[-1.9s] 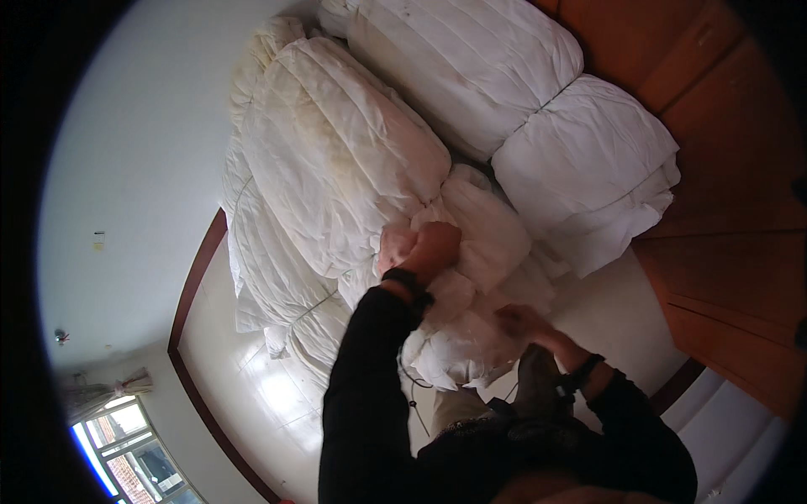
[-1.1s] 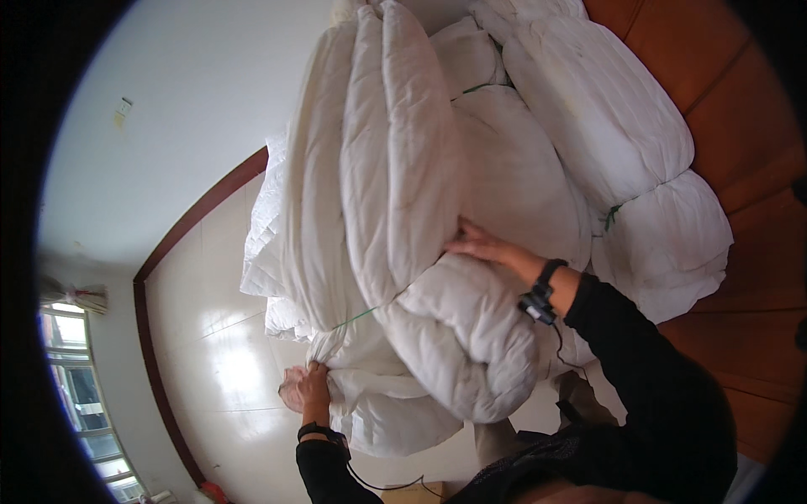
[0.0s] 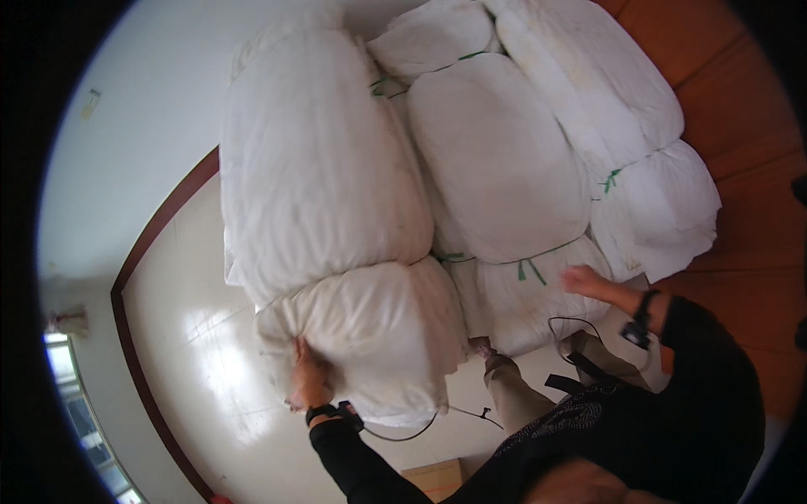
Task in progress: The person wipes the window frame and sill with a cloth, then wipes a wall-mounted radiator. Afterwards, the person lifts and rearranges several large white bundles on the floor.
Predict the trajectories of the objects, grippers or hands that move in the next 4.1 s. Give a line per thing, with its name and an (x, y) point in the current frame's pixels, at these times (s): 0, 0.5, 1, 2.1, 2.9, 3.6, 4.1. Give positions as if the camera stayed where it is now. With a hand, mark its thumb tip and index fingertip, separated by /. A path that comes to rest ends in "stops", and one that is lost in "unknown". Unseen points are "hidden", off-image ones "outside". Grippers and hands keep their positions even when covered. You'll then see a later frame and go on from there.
yellow-stained white bedding bundle: (334, 214) (332, 214) (358, 300) stops
white quilt bundle with green ties: (494, 170) (494, 170) (494, 170) (494, 170) (511, 213) (523, 210) (581, 313)
pinkish wiping cloth: (300, 388) (415, 377) (543, 347) (572, 379) (590, 381) (554, 369) outside
left hand: (321, 361)/(300, 336) (308, 377)/(281, 363) (547, 322)/(540, 312) (570, 352)/(556, 346) (582, 363)/(575, 361) (527, 347)/(536, 329) outside/(545, 498)
right hand: (562, 288)/(560, 281) (674, 318)/(677, 323) (711, 247)/(704, 244) (690, 269)/(687, 274) (555, 262)/(561, 258) (549, 363)/(553, 343) outside

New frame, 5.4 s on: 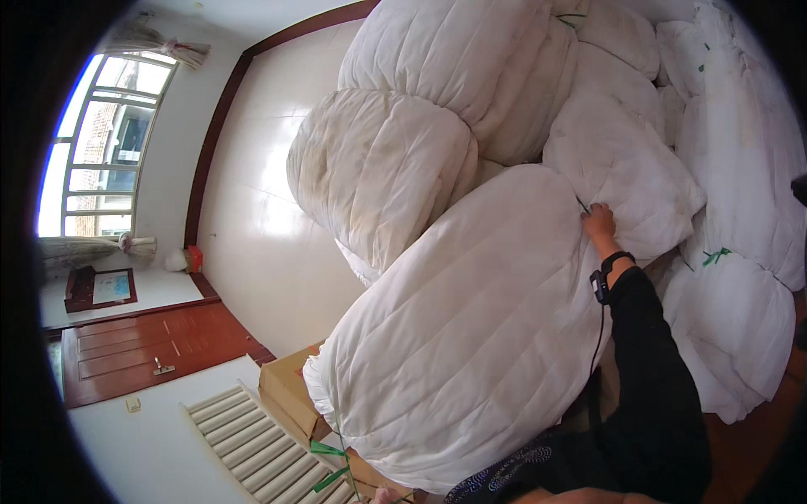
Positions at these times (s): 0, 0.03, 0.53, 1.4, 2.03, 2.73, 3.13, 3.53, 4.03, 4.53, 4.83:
white quilt bundle with green ties: (485, 309) (483, 310) (511, 329) (332, 11) (359, 37) (378, 36) (384, 31) (387, 27) (353, 17) hidden hidden
pinkish wiping cloth: hidden hidden hidden (220, 304) (313, 158) (324, 214) (319, 206) (317, 199) (375, 281) (451, 396) (483, 333)
left hand: outside outside (370, 492)/(381, 499) (228, 223)/(232, 231) (344, 142)/(327, 133) (334, 167)/(319, 158) (336, 165)/(318, 168) (326, 152)/(312, 166) (386, 239)/(381, 227) (474, 370)/(464, 361) (504, 312)/(493, 301)
right hand: (580, 217)/(587, 214) (580, 217)/(586, 214) (585, 233)/(595, 239) unknown

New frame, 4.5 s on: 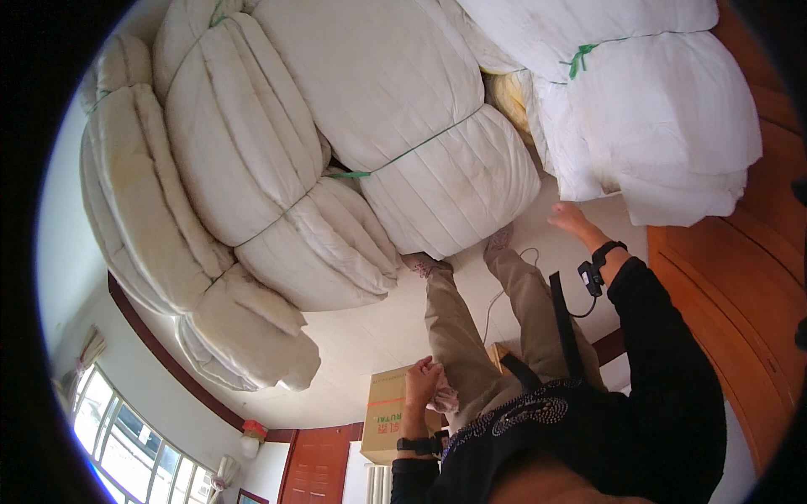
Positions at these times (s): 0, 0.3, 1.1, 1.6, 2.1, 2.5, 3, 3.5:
white quilt bundle with green ties: (397, 88) (397, 88) (408, 135) (403, 116) (290, 152) (243, 114) (172, 46) (285, 45)
pinkish wiping cloth: (443, 394) (425, 317) (421, 251) (414, 259) (178, 364) (145, 386) (54, 294) (91, 180)
left hand: (438, 364)/(428, 358) (423, 285)/(408, 281) (416, 218)/(402, 227) (414, 221)/(413, 229) (139, 302)/(151, 299) (121, 343)/(125, 352) (69, 293)/(62, 248) (127, 160)/(135, 120)
right hand: (547, 220)/(553, 213) (534, 195)/(545, 178) (524, 174)/(534, 167) (540, 175)/(537, 166) (343, 377)/(330, 314) unknown

